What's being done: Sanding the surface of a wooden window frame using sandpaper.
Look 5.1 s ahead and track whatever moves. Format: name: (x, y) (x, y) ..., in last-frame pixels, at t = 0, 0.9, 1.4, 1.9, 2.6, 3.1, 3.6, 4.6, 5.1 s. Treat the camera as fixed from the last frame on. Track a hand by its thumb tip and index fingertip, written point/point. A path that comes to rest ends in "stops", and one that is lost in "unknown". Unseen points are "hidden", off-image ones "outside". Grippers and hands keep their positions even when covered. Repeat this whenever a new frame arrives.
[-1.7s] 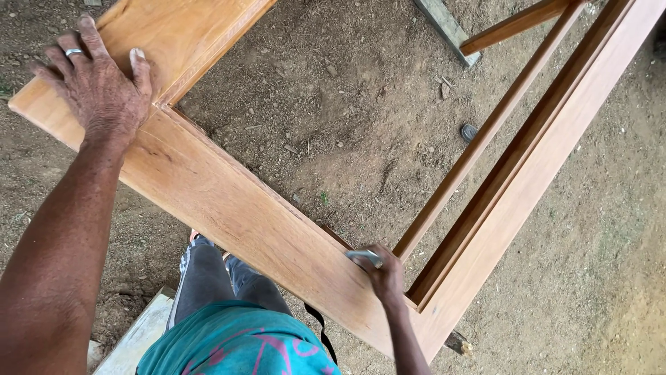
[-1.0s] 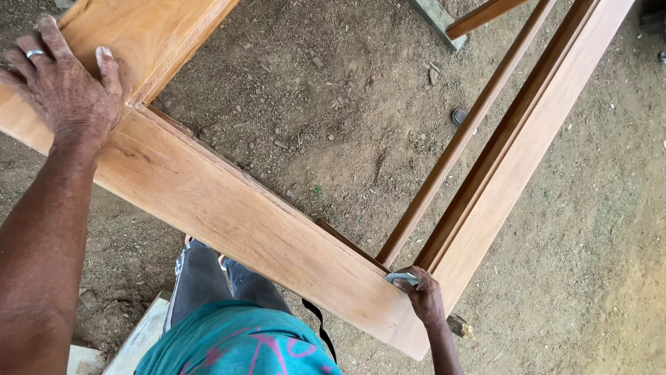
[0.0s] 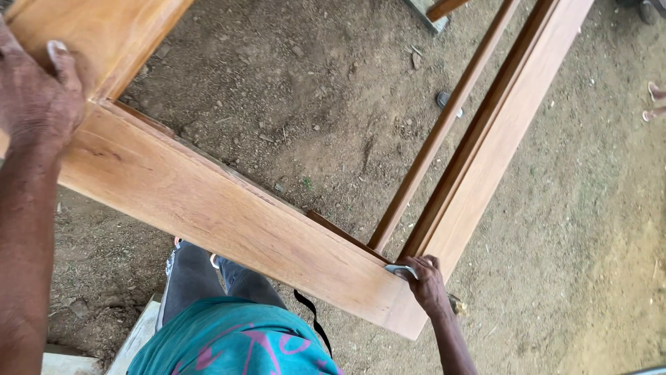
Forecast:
folded gray sandpaper: (401, 271) (396, 273) (350, 238) (399, 266) (294, 208) (357, 242) (275, 203) (172, 149) (199, 156)
left hand: (56, 51)/(13, 36) (55, 56)/outside (55, 55)/outside (57, 44)/outside (69, 58)/(0, 27) (74, 56)/(3, 24) (79, 61)/(6, 29) (94, 58)/outside (81, 43)/outside
right hand: (400, 271)/(399, 261) (398, 269)/(393, 264) (355, 241)/(350, 234) (398, 265)/(394, 260) (298, 206)/(295, 203) (353, 242)/(351, 237) (274, 203)/(272, 197) (180, 148)/(178, 141) (196, 155)/(194, 147)

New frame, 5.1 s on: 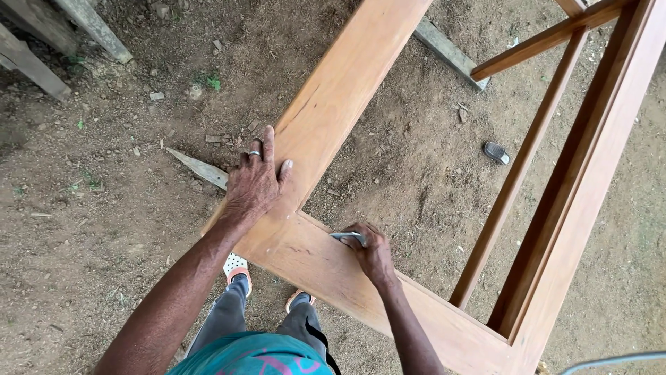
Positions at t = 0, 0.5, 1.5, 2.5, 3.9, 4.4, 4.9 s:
folded gray sandpaper: (350, 237) (314, 213) (327, 194) (347, 160) (354, 163) (384, 111) (359, 140)
left hand: (289, 164)/(264, 126) (288, 162)/(264, 126) (292, 163)/(270, 127) (292, 160)/(269, 125) (263, 213)/(242, 179) (253, 219)/(234, 185) (249, 212)/(230, 181)
right hand: (347, 237)/(346, 230) (321, 212)/(315, 206) (319, 188)/(329, 190) (339, 154)/(341, 160) (346, 158)/(346, 171) (377, 103)/(377, 115) (349, 136)/(358, 150)

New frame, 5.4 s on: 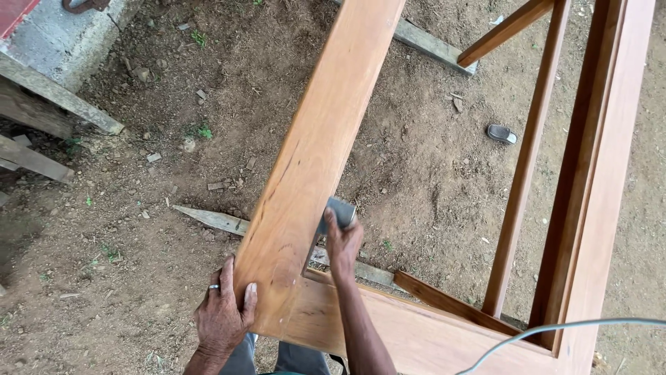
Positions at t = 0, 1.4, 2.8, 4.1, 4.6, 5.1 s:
folded gray sandpaper: (338, 215) (361, 156) (375, 120) (356, 174) (323, 251) (338, 212)
right hand: (327, 211)/(331, 219) (351, 152)/(357, 158) (364, 114)/(369, 124) (346, 172)/(355, 174) (319, 248)/(340, 241) (329, 213)/(336, 220)

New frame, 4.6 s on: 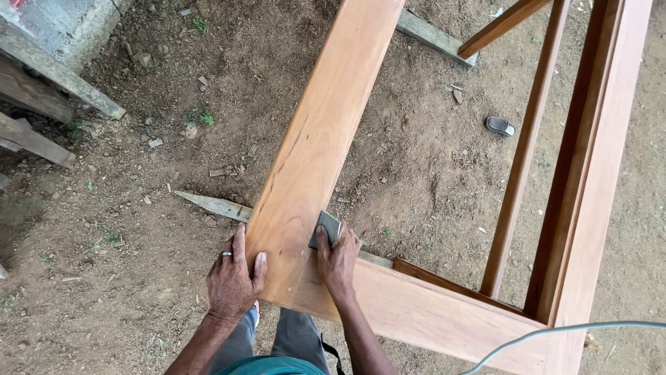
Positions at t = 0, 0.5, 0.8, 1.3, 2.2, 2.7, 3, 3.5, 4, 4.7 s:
folded gray sandpaper: (326, 229) (340, 191) (328, 230) (332, 216) (352, 175) (346, 207) (352, 177) (378, 116) (372, 130) (374, 132)
left hand: (262, 257)/(237, 225) (260, 259)/(235, 227) (269, 259)/(258, 224) (293, 224)/(284, 188) (296, 225)/(286, 189) (304, 226)/(298, 189) (310, 209)/(309, 172) (319, 187)/(320, 150) (318, 187)/(309, 149) (319, 183)/(302, 142)
right hand: (321, 226)/(342, 219) (331, 191)/(338, 199) (320, 225)/(327, 236) (324, 212)/(341, 218) (341, 174)/(356, 181) (336, 203)/(340, 209) (343, 172)/(347, 177) (367, 111)/(372, 121) (362, 126)/(365, 135) (365, 127)/(368, 137)

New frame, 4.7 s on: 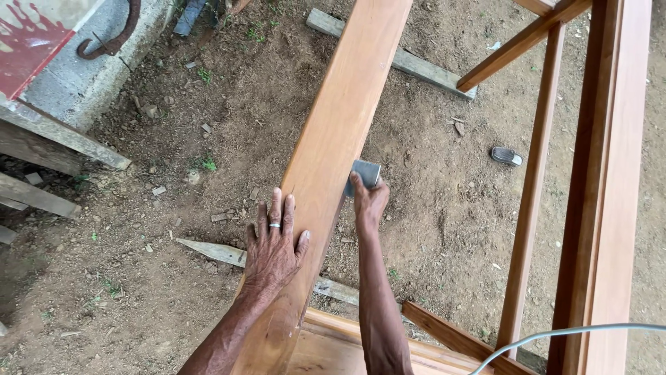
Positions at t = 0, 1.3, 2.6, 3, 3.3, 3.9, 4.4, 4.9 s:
folded gray sandpaper: (363, 176) (358, 188) (339, 283) (375, 238) (391, 215) (371, 265) (372, 246) (383, 180)
left hand: (307, 234)/(287, 197) (305, 226)/(287, 191) (309, 252)/(298, 217) (321, 317)/(323, 276) (316, 367)/(340, 334) (329, 249)/(333, 207) (345, 209)/(348, 169) (356, 156)/(358, 120)
right hand: (353, 173)/(359, 180) (347, 190)/(353, 193) (329, 277)/(337, 275) (363, 234)/(368, 237) (381, 214)/(388, 216) (359, 260)/(368, 271) (363, 241)/(366, 247) (375, 178)/(379, 181)

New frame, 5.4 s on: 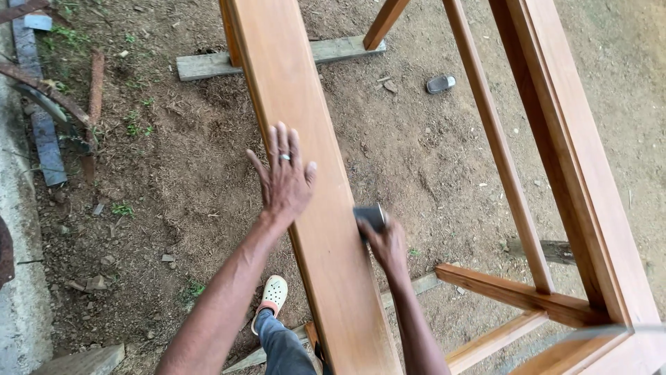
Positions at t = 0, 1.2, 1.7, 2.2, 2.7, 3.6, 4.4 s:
folded gray sandpaper: (368, 219) (343, 170) (368, 256) (373, 272) (358, 218) (384, 296) (345, 177)
left hand: (311, 161)/(290, 129) (257, 109)/(232, 102) (258, 109)/(234, 102) stops
right hand: (360, 225)/(366, 217) (335, 171)/(339, 165) (360, 251)/(366, 249) (361, 265)/(370, 264) (346, 212)/(353, 211) (371, 287)/(378, 285) (335, 173)/(344, 175)

